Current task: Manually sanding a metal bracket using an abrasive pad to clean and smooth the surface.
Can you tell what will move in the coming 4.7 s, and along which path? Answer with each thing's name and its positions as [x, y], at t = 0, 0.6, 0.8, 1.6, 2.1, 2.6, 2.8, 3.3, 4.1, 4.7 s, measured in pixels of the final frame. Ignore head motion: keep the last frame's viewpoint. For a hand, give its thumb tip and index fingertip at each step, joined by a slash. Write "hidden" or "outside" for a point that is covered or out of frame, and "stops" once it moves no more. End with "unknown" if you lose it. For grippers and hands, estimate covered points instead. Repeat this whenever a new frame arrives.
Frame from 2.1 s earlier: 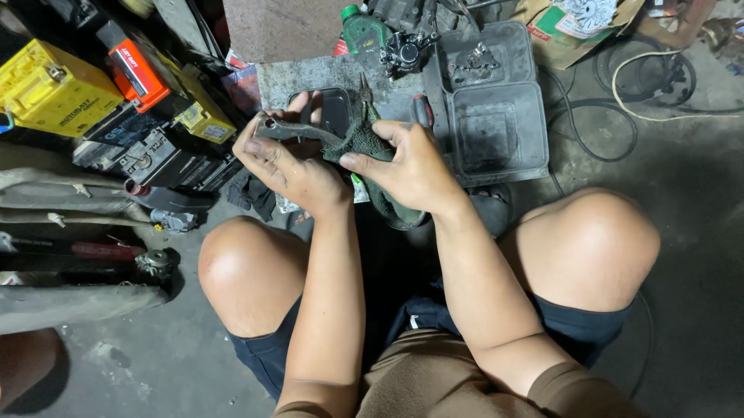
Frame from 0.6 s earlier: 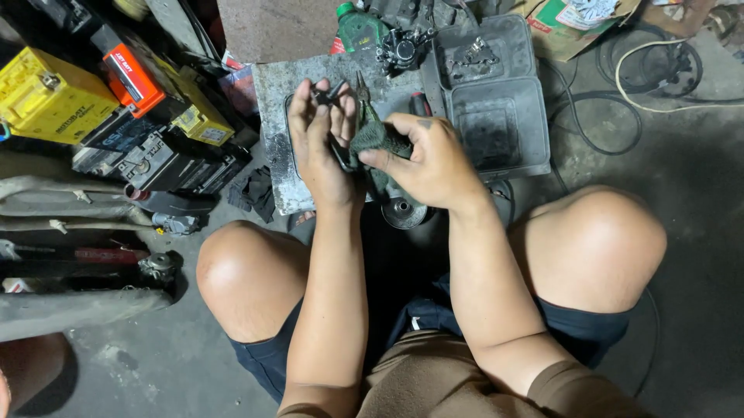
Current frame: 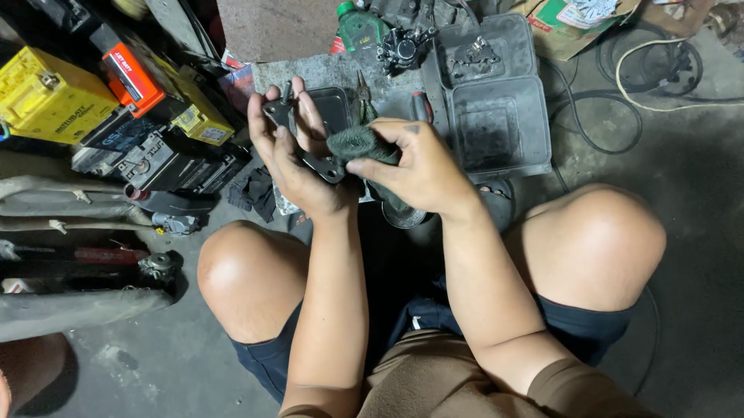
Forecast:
curved metal caliper bracket: [300, 149] [309, 134] [313, 138] [360, 128] [348, 131] [322, 135] [319, 143] [340, 161] [325, 169] [345, 122]
dark green abrasive pad: [366, 151] [360, 163] [374, 152] [370, 167] [373, 162] [388, 161] [387, 155] [396, 133] [387, 162] [375, 150]
left hand: [283, 127]/[256, 94] [287, 117]/[285, 76] [286, 114]/[283, 72] [346, 111]/[361, 73] [334, 114]/[333, 81] [303, 115]/[295, 88] [276, 124]/[267, 95] [268, 113]/[306, 126] [247, 133]/[293, 121] [324, 110]/[340, 82]
right hand: [348, 165]/[348, 159] [371, 181]/[342, 155] [365, 164]/[355, 151] [379, 170]/[370, 163] [384, 194]/[368, 165] [367, 176]/[387, 146] [371, 161]/[380, 136] [387, 139]/[385, 119] [379, 181]/[376, 152] [377, 166]/[361, 129]

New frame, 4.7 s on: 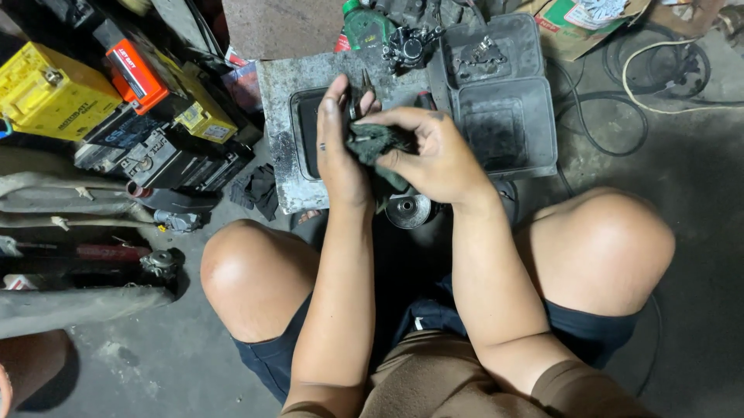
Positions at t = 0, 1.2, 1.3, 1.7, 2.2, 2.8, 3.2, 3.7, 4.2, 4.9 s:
curved metal caliper bracket: [349, 118] [351, 116] [351, 116] [356, 115] [356, 115] [352, 111] [339, 114] [344, 111] [350, 118] [365, 118]
dark green abrasive pad: [379, 147] [372, 134] [373, 142] [398, 160] [403, 133] [376, 149] [378, 157] [357, 143] [380, 149] [381, 148]
left hand: [328, 106]/[344, 78] [295, 122]/[324, 80] [295, 125]/[324, 82] [302, 124]/[338, 77] [323, 125]/[342, 79] [308, 129]/[322, 79] [311, 147]/[300, 85] [280, 137]/[291, 77] [262, 145]/[292, 75] [280, 136]/[321, 69]
right hand: [381, 163]/[365, 126] [384, 147]/[370, 126] [376, 161]/[373, 93] [393, 164]/[412, 140] [399, 143]/[402, 127] [377, 162]/[367, 125] [372, 149]/[374, 136] [351, 156]/[360, 143] [380, 130]/[387, 119] [369, 143]/[373, 135]

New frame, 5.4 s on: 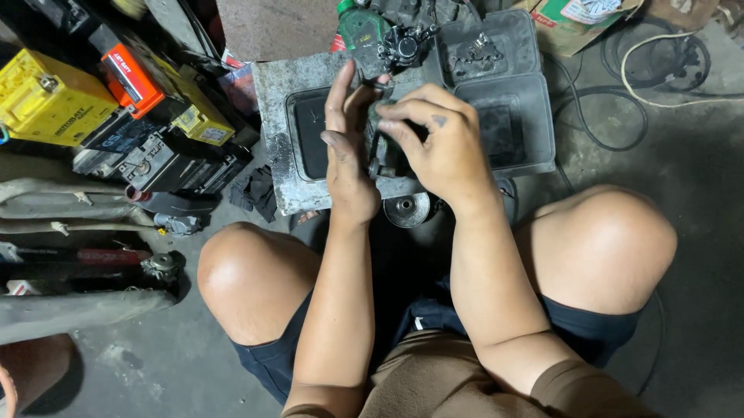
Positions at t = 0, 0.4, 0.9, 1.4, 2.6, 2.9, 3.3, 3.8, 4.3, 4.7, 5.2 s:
curved metal caliper bracket: [372, 130] [365, 127] [371, 124] [378, 127] [350, 118] [349, 119] [353, 120] [389, 130] [382, 132] [382, 123] [388, 102]
dark green abrasive pad: [387, 139] [389, 145] [393, 113] [396, 119] [361, 145] [352, 147] [369, 137] [415, 109] [403, 126] [406, 136] [416, 127]
left hand: [322, 135]/[352, 66] [318, 135]/[344, 66] [323, 139]/[337, 60] [357, 148]/[359, 71] [270, 126]/[314, 60] [271, 128]/[281, 73] [280, 125]/[288, 65] [354, 150]/[339, 58] [349, 142]/[318, 61] [282, 120]/[344, 88] [379, 123]/[408, 132]
right hand: [384, 124]/[380, 112] [381, 140]/[373, 128] [407, 89]/[411, 79] [398, 103]/[408, 79] [351, 148]/[348, 132] [345, 165]/[344, 155] [356, 136]/[361, 123] [430, 85]/[437, 68] [398, 117]/[398, 83] [416, 105]/[423, 83] [430, 91]/[443, 64]

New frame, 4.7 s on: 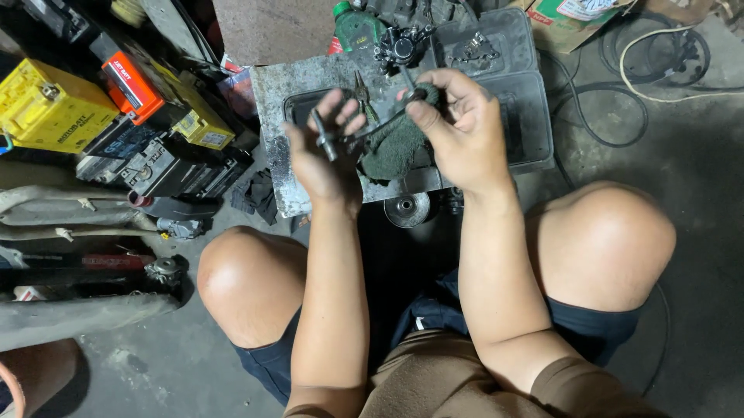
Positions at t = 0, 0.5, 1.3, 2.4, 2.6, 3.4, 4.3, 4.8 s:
curved metal caliper bracket: [374, 127] [379, 106] [367, 94] [356, 161] [351, 165] [326, 161] [306, 162] [303, 165]
dark green abrasive pad: [399, 139] [408, 129] [398, 117] [373, 149] [372, 170] [354, 204] [359, 189] [349, 184]
left hand: [277, 127]/[337, 94] [373, 127]/[403, 134] [349, 116]/[317, 92] [310, 128]/[332, 118] [301, 128]/[322, 128] [254, 138]/[273, 131] [236, 162]/[255, 150] [243, 166]/[251, 153]
right hand: [407, 109]/[414, 86] [420, 93]/[432, 67] [405, 97]/[423, 84] [354, 157]/[354, 139] [357, 170]/[356, 167] [341, 201]/[340, 197] [346, 195]/[345, 186] [347, 202]/[346, 200]

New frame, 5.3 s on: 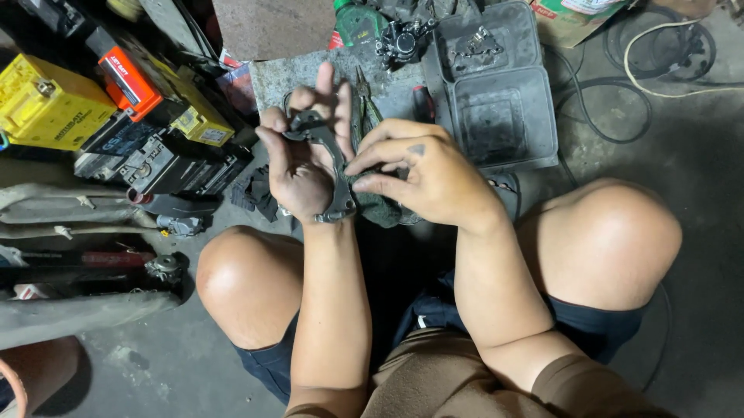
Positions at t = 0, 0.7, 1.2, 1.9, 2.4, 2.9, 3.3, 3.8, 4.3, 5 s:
curved metal caliper bracket: [336, 160] [374, 170] [372, 168] [388, 131] [379, 134] [379, 133] [376, 133] [369, 130] [375, 125] [361, 95]
dark green abrasive pad: [374, 195] [391, 151] [387, 136] [416, 115] [422, 115] [415, 122] [411, 110] [401, 110] [411, 111] [400, 116]
left hand: [257, 129]/[282, 131] [328, 113]/[352, 113] [351, 117]/[372, 83] [423, 168]/[385, 71] [396, 172]/[375, 85] [412, 178]/[384, 86] [398, 178]/[374, 83] [394, 169]/[358, 77] [405, 162]/[366, 75] [377, 122]/[362, 108]
right hand: [362, 188]/[350, 173] [373, 147]/[374, 127] [378, 151]/[368, 119] [420, 97]/[432, 76] [403, 126]/[405, 99] [413, 103]/[413, 88] [403, 109]/[413, 94] [410, 99]/[417, 69] [409, 106]/[419, 87] [421, 100]/[435, 78]

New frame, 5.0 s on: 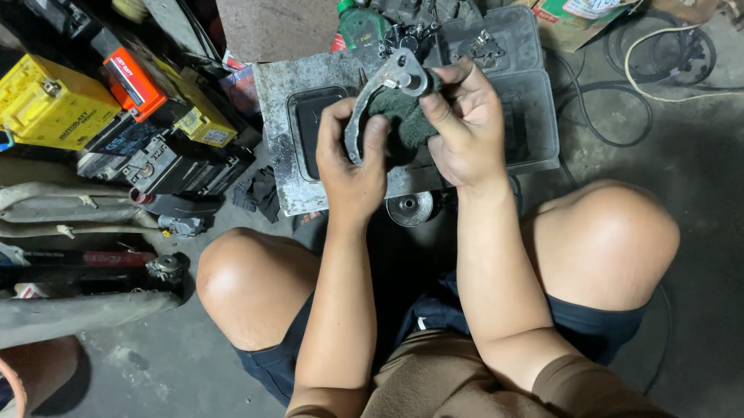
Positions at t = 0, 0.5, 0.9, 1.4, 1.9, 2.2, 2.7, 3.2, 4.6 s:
curved metal caliper bracket: [365, 95] [360, 94] [366, 93] [371, 99] [381, 101] [381, 103] [366, 91] [365, 93] [377, 132]
dark green abrasive pad: [403, 116] [428, 96] [398, 107] [408, 111] [413, 98] [410, 113] [405, 98] [417, 109] [427, 176]
left hand: [380, 122]/[365, 108] [352, 117]/[348, 104] [360, 116]/[358, 109] [368, 120]/[364, 113] [377, 125]/[369, 112] [379, 127]/[371, 114] [358, 121]/[354, 112] [355, 122]/[353, 113] [329, 121]/[337, 95]
right hand: [423, 101]/[438, 79] [442, 82]/[455, 53] [402, 107]/[408, 75] [415, 99]/[424, 77] [407, 97]/[421, 81] [410, 100]/[429, 81] [420, 94]/[427, 72] [424, 97]/[427, 74] [415, 151]/[406, 139]

